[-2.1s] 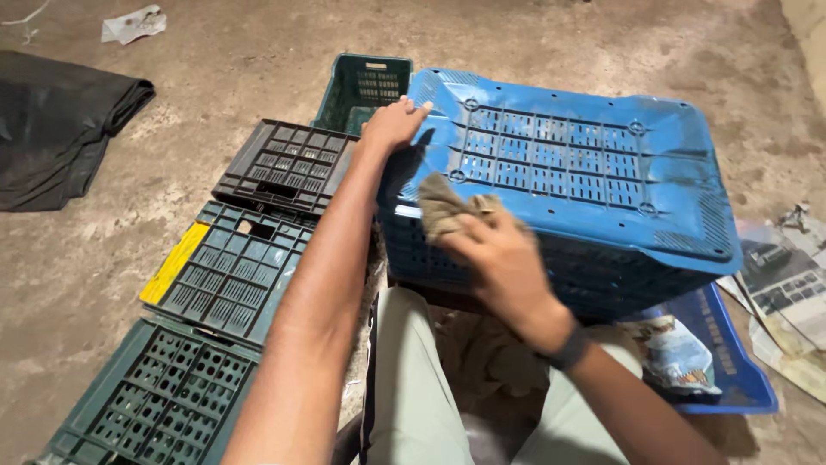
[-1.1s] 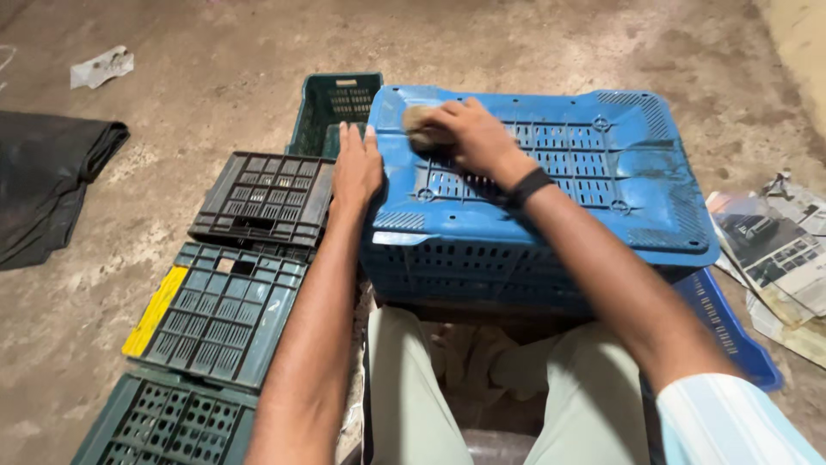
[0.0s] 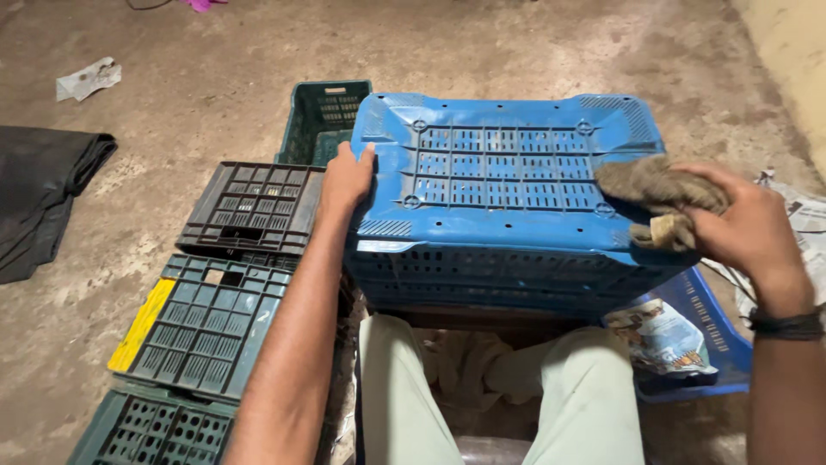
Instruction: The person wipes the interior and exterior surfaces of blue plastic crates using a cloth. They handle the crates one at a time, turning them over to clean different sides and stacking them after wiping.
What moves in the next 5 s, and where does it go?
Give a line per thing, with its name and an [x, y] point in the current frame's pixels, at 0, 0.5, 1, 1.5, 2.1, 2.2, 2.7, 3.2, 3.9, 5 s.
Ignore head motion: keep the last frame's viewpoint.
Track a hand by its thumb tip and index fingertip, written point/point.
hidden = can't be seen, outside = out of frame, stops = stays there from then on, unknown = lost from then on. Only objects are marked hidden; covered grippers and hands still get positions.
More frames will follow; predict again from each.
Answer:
light blue slotted plastic crate: [514, 200] [499, 190] [488, 175] [483, 193] [475, 185] [470, 183] [472, 188] [472, 184] [480, 185] [480, 188]
olive-brown cloth: [656, 194] [666, 181] [642, 230] [639, 311] [624, 161] [616, 157] [599, 98] [609, 144] [608, 99] [604, 103]
left hand: [369, 145]/[354, 152] [358, 139]/[360, 149] [293, 180]/[322, 190] [271, 241]/[299, 232] [578, 131]/[573, 104] [573, 138]/[568, 110] [570, 147]/[564, 116] stops
right hand: [682, 208]/[682, 169] [686, 162]/[695, 152] [640, 238]/[674, 215] [652, 306]/[669, 285] [645, 175]/[668, 141] [624, 167]/[643, 141] [611, 87]/[627, 71] [622, 147]/[631, 119] [621, 83]/[631, 64] [610, 86]/[616, 67]

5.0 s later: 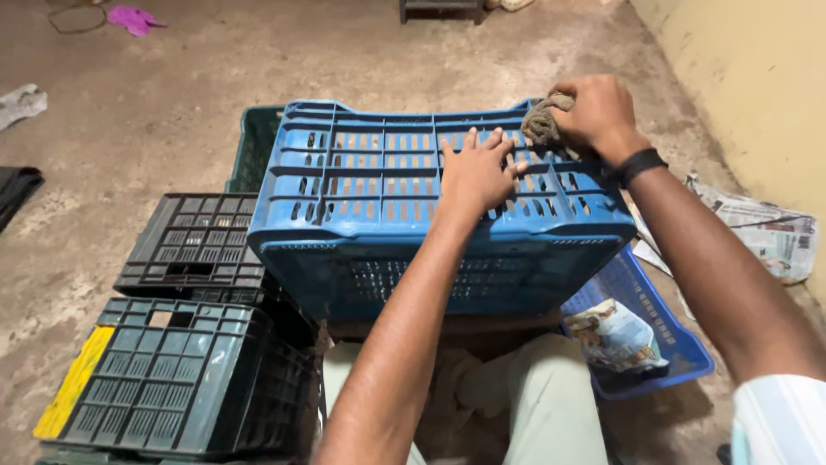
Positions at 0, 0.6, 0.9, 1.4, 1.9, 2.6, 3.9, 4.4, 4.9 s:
olive-brown cloth: [546, 124] [574, 157] [565, 141] [569, 160] [576, 175] [534, 103] [498, 117] [492, 131] [513, 185]
left hand: [522, 167]/[511, 137] [520, 168]/[508, 139] [527, 159]/[513, 133] [524, 159]/[511, 131] [529, 159]/[509, 133] [523, 159]/[511, 132] [473, 141]/[457, 110] [464, 136]/[458, 109] [462, 138]/[456, 109]
right hand: [549, 109]/[553, 91] [569, 149]/[557, 134] [554, 133]/[552, 119] [547, 137]/[543, 128] [586, 181]/[580, 160] [545, 91]/[540, 74] [505, 100]/[497, 87] [495, 126]/[497, 116] [507, 191]/[505, 168]

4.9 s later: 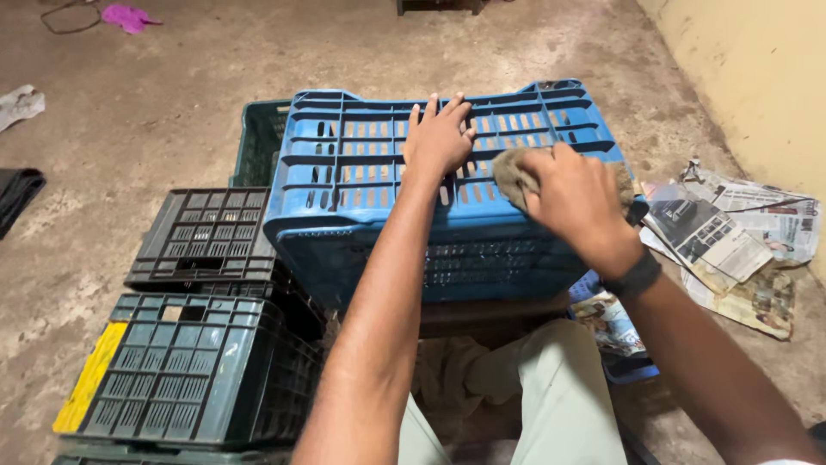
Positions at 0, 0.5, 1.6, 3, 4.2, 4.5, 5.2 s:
olive-brown cloth: [529, 177] [508, 103] [497, 114] [507, 109] [504, 138] [481, 121] [459, 114]
left hand: [474, 131]/[467, 103] [477, 135]/[468, 104] [476, 135]/[463, 106] [457, 129]/[467, 103] [436, 123]/[433, 92] [430, 125]/[431, 95] [425, 125]/[428, 94]
right hand: [523, 184]/[521, 160] [514, 85]/[513, 71] [494, 91]/[498, 76] [516, 81]/[519, 74] [458, 103]/[456, 85] [451, 97]/[453, 77] [454, 110]/[444, 93]

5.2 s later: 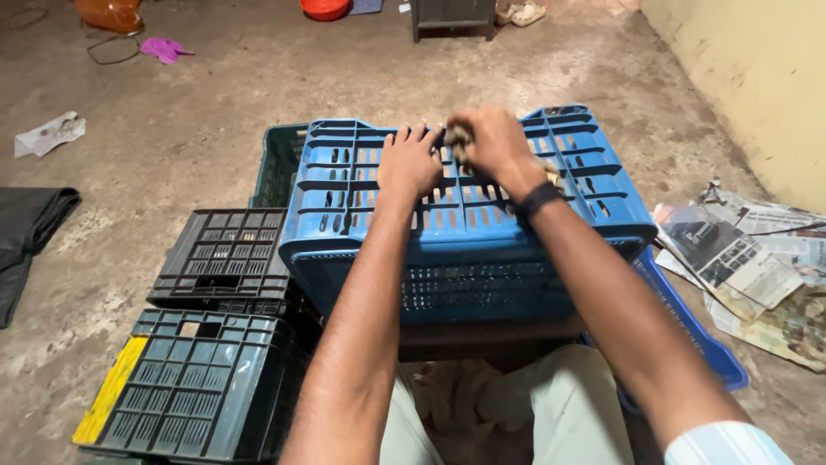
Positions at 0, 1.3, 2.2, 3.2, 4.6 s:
olive-brown cloth: [467, 145] [475, 197] [492, 193] [470, 145] [462, 152]
right hand: [462, 141]/[453, 125] [493, 232]/[468, 175] [510, 232]/[490, 182] [483, 167]/[476, 139] [474, 179]/[474, 162]

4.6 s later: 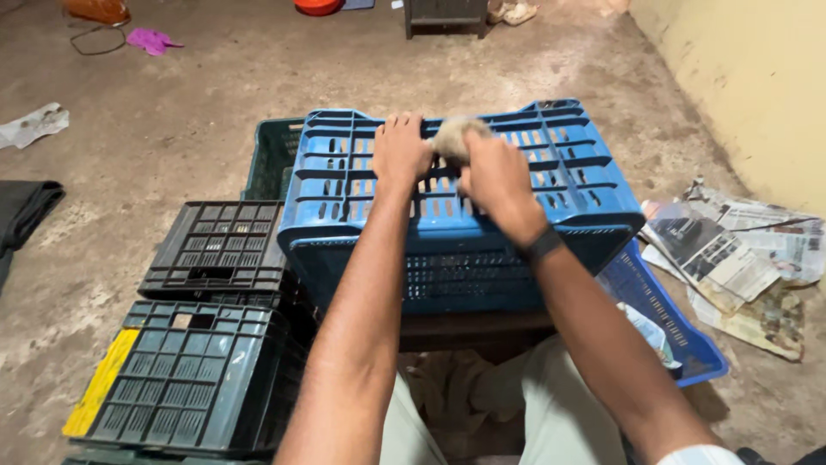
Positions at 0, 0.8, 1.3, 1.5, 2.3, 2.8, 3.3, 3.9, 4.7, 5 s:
olive-brown cloth: [457, 139] [442, 142] [441, 124] [440, 145] [423, 171] [398, 122] [422, 196] [398, 115] [407, 226] [396, 174]
left hand: [426, 138]/[419, 117] [423, 141]/[419, 120] [418, 94]/[417, 115] [417, 96]/[420, 122] [393, 139]/[380, 116] [384, 145]/[384, 121] [377, 142]/[387, 122] [378, 139]/[387, 120] [377, 143]/[382, 122] [359, 148]/[359, 122]
right hand: [469, 166]/[469, 150] [458, 150]/[452, 119] [440, 152]/[436, 145] [448, 171]/[432, 155] [411, 208]/[410, 158] [404, 124]/[398, 100] [445, 234]/[417, 203] [399, 116]/[399, 104] [424, 255]/[393, 233] [404, 200]/[377, 175]

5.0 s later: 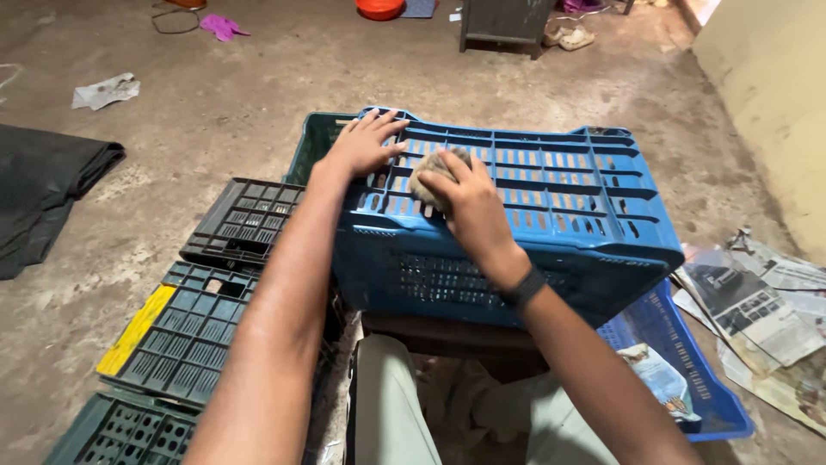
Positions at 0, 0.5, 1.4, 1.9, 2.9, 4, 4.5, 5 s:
olive-brown cloth: [439, 176] [415, 141] [412, 156] [408, 121] [409, 132] [412, 197] [364, 117] [370, 138]
left hand: [401, 149]/[404, 123] [387, 132]/[392, 119] [388, 142]/[394, 124] [382, 140]/[393, 123] [376, 135]/[384, 118] [376, 126]/[382, 119] [342, 88]/[368, 94] [351, 89]/[374, 114]
right hand: [442, 202]/[420, 175] [422, 143]/[408, 129] [420, 183]/[398, 158] [419, 131]/[406, 117] [427, 145]/[405, 126] [421, 238]/[394, 204] [373, 126]/[354, 106] [372, 168]/[353, 152]

